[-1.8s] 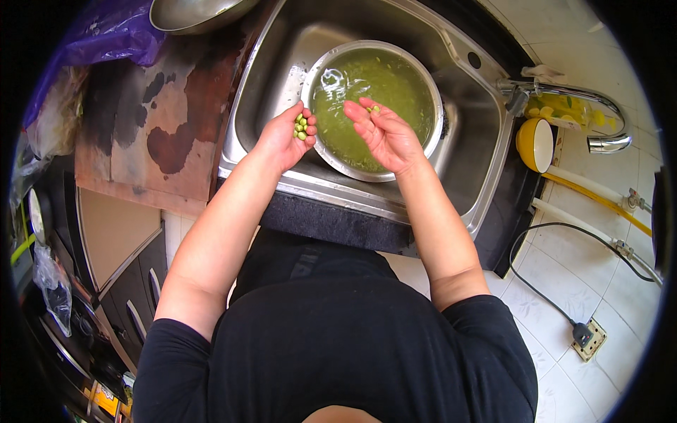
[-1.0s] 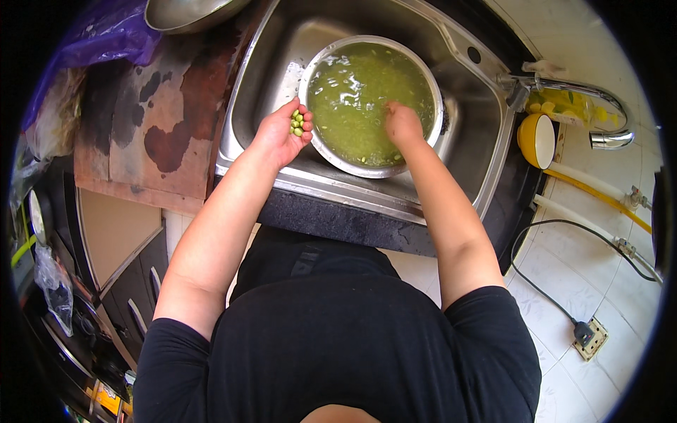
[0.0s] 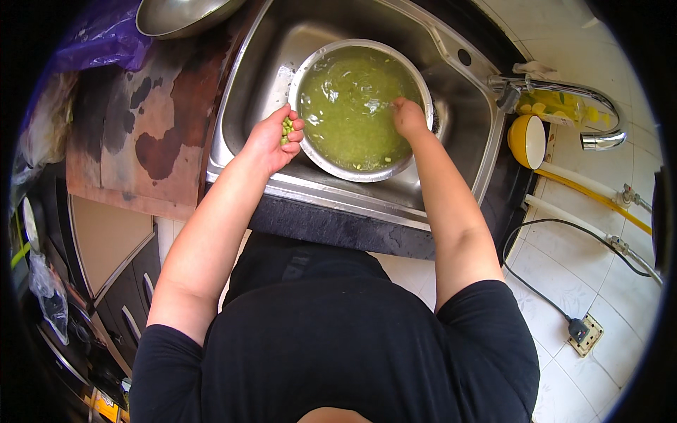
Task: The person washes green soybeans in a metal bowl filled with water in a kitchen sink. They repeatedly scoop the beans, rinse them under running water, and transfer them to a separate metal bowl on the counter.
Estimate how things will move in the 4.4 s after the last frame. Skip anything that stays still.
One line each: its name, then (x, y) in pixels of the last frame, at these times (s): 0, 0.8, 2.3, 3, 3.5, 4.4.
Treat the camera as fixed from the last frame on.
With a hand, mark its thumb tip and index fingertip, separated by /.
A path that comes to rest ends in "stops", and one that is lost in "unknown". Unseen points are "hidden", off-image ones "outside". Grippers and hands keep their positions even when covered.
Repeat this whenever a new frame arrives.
left hand: (289, 105)/(293, 116) (306, 111)/(317, 115) (296, 106)/(302, 113) unknown
right hand: (397, 109)/(394, 103) (365, 94)/(337, 104) (393, 147)/(397, 143) (373, 140)/(374, 140) (316, 125)/(322, 125) (351, 115)/(349, 118)

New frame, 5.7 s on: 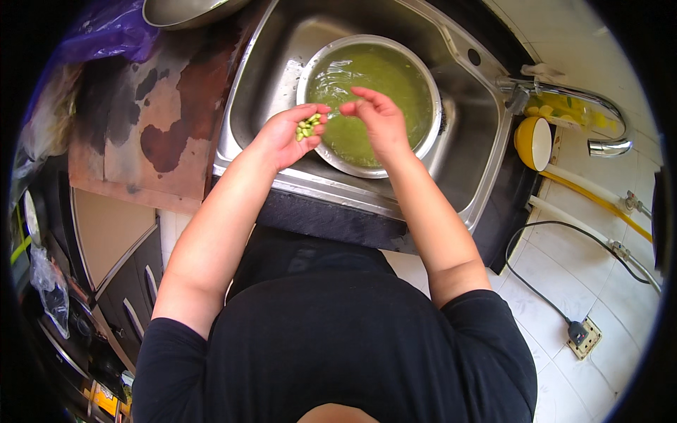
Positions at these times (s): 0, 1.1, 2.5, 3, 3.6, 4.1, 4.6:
handful of green soybeans: (308, 127) (302, 122) (298, 124) (308, 129) (295, 121) stops
left hand: (313, 105)/(323, 108) (305, 98)/(308, 113) (303, 96)/(307, 111) (311, 103)/(319, 113) (301, 96)/(302, 108) stops
right hand: (360, 103)/(352, 91) (383, 70)/(384, 71) (395, 93)/(390, 101) (348, 106)/(343, 103) (381, 158)/(381, 158) (381, 159)/(378, 157) (372, 128)/(375, 129)

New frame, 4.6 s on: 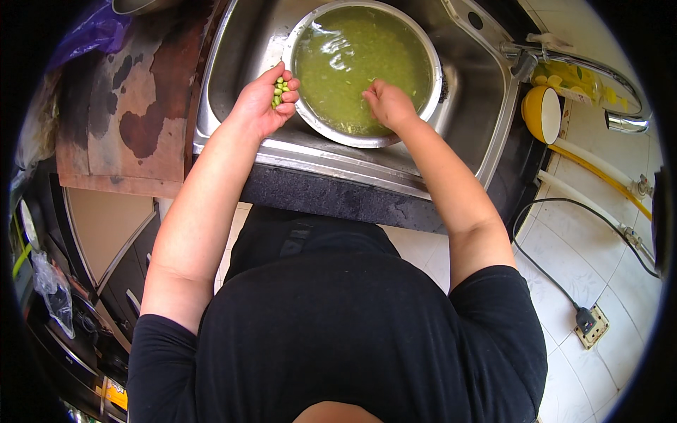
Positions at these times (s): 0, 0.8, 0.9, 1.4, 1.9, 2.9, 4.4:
left hand: (282, 65)/(286, 76) (283, 64)/(287, 76) (284, 65)/(287, 76) (283, 65)/(287, 77) (285, 64)/(287, 76) (286, 69)/(301, 70) (284, 62)/(286, 78)
right hand: (367, 96)/(370, 97) (344, 130)/(344, 129) (341, 127)/(341, 126) (372, 116)/(382, 119) (358, 89)/(356, 96) (319, 64)/(294, 65) (348, 126)/(348, 126)

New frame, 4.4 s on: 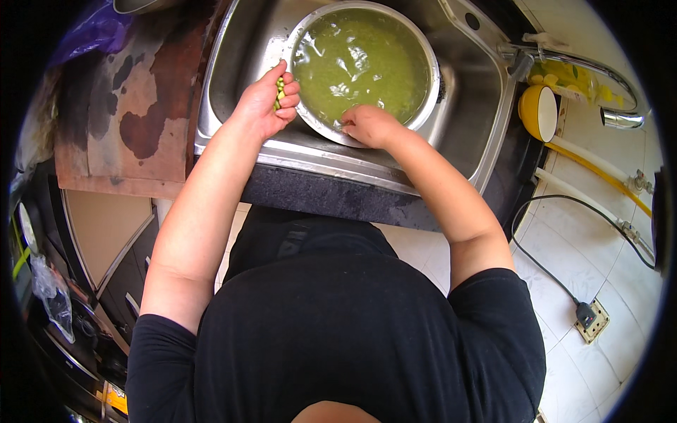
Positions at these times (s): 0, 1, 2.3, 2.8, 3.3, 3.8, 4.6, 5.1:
handful of green soybeans: (279, 93) (288, 97) (279, 93) (278, 93) (293, 95) (300, 95) (309, 89) (462, 71)
left hand: (285, 63)/(287, 79) (291, 70)/(300, 81) (281, 62)/(284, 77) (281, 62)/(283, 78) (298, 69)/(308, 77) (299, 69)/(319, 74) (307, 59)/(321, 70) (461, 48)/(477, 58)
right hand: (347, 127)/(347, 126) (349, 86)/(350, 84) (387, 103)/(386, 101) (368, 92)/(369, 99) (365, 77)/(350, 73) (319, 83)/(313, 78) (514, 57)/(526, 55) (518, 85)/(510, 71)

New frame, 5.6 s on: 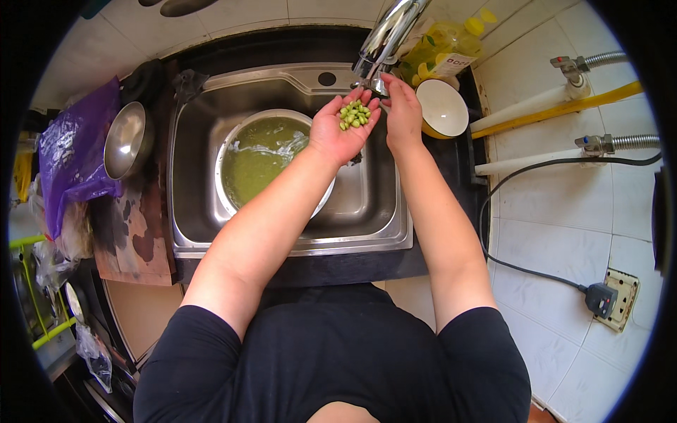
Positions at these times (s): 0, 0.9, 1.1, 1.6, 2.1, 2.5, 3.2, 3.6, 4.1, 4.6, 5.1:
handful of green soybeans: (354, 114) (347, 118) (342, 117) (330, 120) (319, 131) (319, 137) (319, 149) (319, 156) (310, 154) (297, 170) (258, 193)
small bunch of green soybeans: hidden hidden hidden (356, 123) (361, 130) (357, 134) (352, 138) (365, 130) (386, 90) (341, 110) (288, 138)
left hand: (339, 98)/(359, 90) (324, 96)/(350, 94) (305, 95)/(340, 83) (317, 96)/(329, 83) (305, 112)/(316, 105) (332, 118)/(339, 132) (329, 132)/(332, 139) (304, 136)/(318, 136) (285, 139)/(315, 121) (269, 157)/(299, 138) (233, 184)/(255, 159)
right hand: (394, 84)/(383, 78) (368, 103)/(349, 96) (365, 100)/(346, 90) (371, 106)/(355, 95) (374, 116)/(365, 103) (367, 119)/(361, 106) (360, 124)/(356, 112) (376, 108)/(367, 109) (376, 69)/(369, 77) (307, 183)/(308, 173) (268, 183)/(264, 188)

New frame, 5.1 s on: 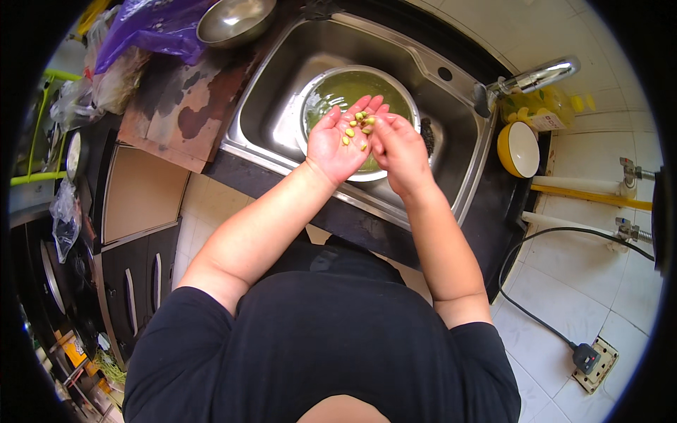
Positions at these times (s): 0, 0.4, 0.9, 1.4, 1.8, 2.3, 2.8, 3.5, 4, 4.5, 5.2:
handful of green soybeans: (357, 126) (267, 111) (168, 103) (170, 85) (179, 83) (183, 85) (184, 81) (172, 81) (168, 82) (161, 109) (85, 224)
small bunch of green soybeans: (405, 99) (361, 98) (276, 11) (227, 26) stops
left hand: (339, 105)/(371, 96) (248, 97)/(273, 79) (156, 93)/(174, 76) (156, 75)/(181, 56) (165, 74)/(187, 58) (168, 77)/(188, 60) (167, 75)/(192, 59) (160, 76)/(178, 59) (156, 77)/(176, 60) (155, 101)/(160, 94) (80, 228)/(80, 222)
right hand: (381, 120)/(372, 123) (347, 76)/(337, 76) outside (174, 79)/(177, 72) (178, 82)/(181, 82) (179, 69)/(179, 70) (175, 93)/(177, 89) (219, 6)/(222, 0) (180, 77)/(177, 71) (193, 39)/(191, 32) (149, 144)/(149, 144)

